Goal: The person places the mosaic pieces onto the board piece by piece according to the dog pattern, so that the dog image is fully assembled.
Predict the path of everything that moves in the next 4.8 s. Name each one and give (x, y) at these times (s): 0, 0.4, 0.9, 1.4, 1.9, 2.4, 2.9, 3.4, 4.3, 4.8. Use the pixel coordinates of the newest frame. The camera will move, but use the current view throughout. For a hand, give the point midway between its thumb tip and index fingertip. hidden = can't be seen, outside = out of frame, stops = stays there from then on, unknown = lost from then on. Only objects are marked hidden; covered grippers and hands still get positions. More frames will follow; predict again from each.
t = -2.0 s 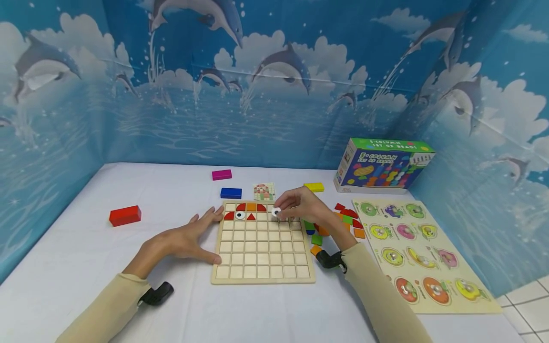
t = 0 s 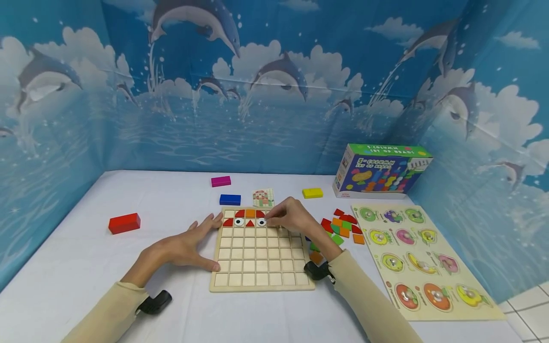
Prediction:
red quarter-circle tile: (339, 212) (339, 212) (339, 212) (339, 212) (339, 212) (339, 212) (338, 212) (338, 211) (340, 209) (323, 206)
right hand: (275, 221) (275, 221) (271, 227) (269, 227) (267, 225) (276, 219) (326, 214) (342, 210) (346, 213) (332, 209)

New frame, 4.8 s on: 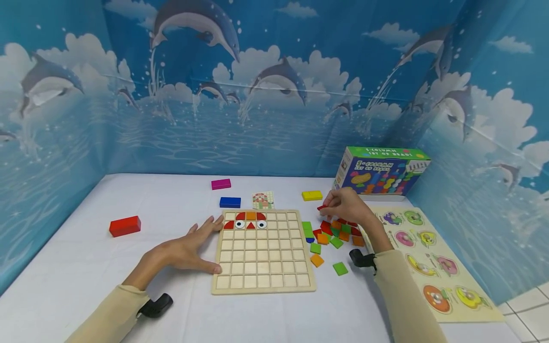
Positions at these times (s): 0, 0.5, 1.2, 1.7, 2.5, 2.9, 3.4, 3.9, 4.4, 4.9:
red quarter-circle tile: (323, 208) (289, 213) (272, 222) stops
right hand: (331, 211) (295, 216) (282, 220) (283, 227) (283, 228) (285, 220) (322, 219) (321, 229) (316, 227) (311, 220)

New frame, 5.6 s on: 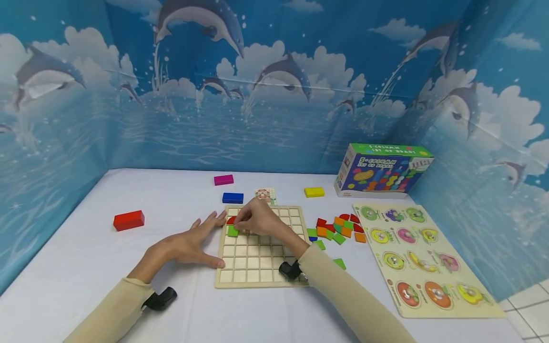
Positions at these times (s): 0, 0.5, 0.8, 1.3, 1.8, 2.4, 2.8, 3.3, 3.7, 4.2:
red quarter-circle tile: (321, 222) (321, 222) (321, 222) (321, 222) (321, 222) (320, 223) (315, 224) (317, 225) (317, 225) (304, 218)
right hand: (243, 227) (242, 226) (242, 229) (251, 229) (313, 220) (328, 222) (325, 222) (324, 225) (324, 224) (313, 218)

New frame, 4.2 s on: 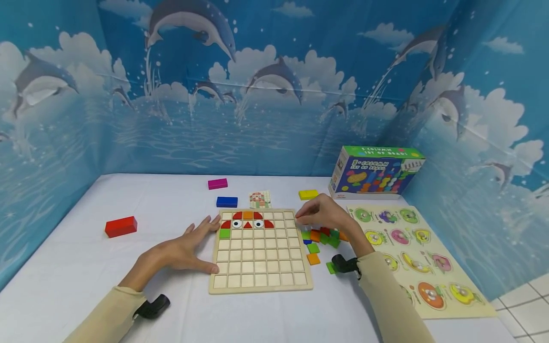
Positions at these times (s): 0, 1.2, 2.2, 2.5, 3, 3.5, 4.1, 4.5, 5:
red quarter-circle tile: (298, 220) (239, 233) stops
red quarter-circle tile: (324, 230) (324, 230) (324, 230) (324, 230) (324, 230) (324, 229) (324, 229) (315, 218) (287, 224)
right hand: (307, 220) (246, 228) (246, 230) (252, 227) (301, 218) (331, 228) (333, 231) (324, 225) (294, 220)

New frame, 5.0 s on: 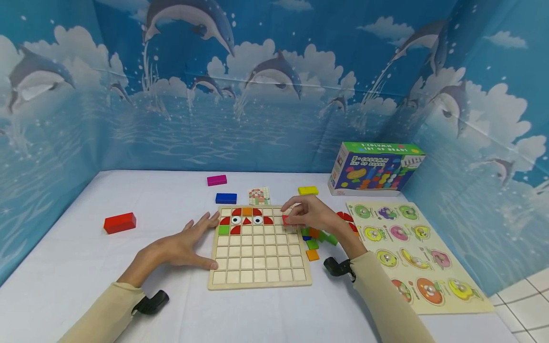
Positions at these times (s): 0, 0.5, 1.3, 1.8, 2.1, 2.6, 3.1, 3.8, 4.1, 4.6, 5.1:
red quarter-circle tile: (286, 220) (268, 228) (257, 230) stops
right hand: (293, 217) (272, 222) (263, 226) (258, 220) (255, 218) (256, 219) (265, 215) (325, 228) (317, 233) (314, 234) (313, 222)

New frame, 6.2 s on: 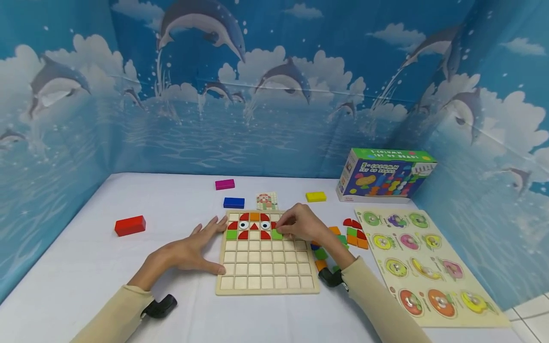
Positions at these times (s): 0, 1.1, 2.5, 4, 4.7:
red quarter-circle tile: hidden hidden (325, 236) (253, 244) (230, 245)
right hand: (285, 231) (296, 220) (331, 240) (260, 240) (240, 241)

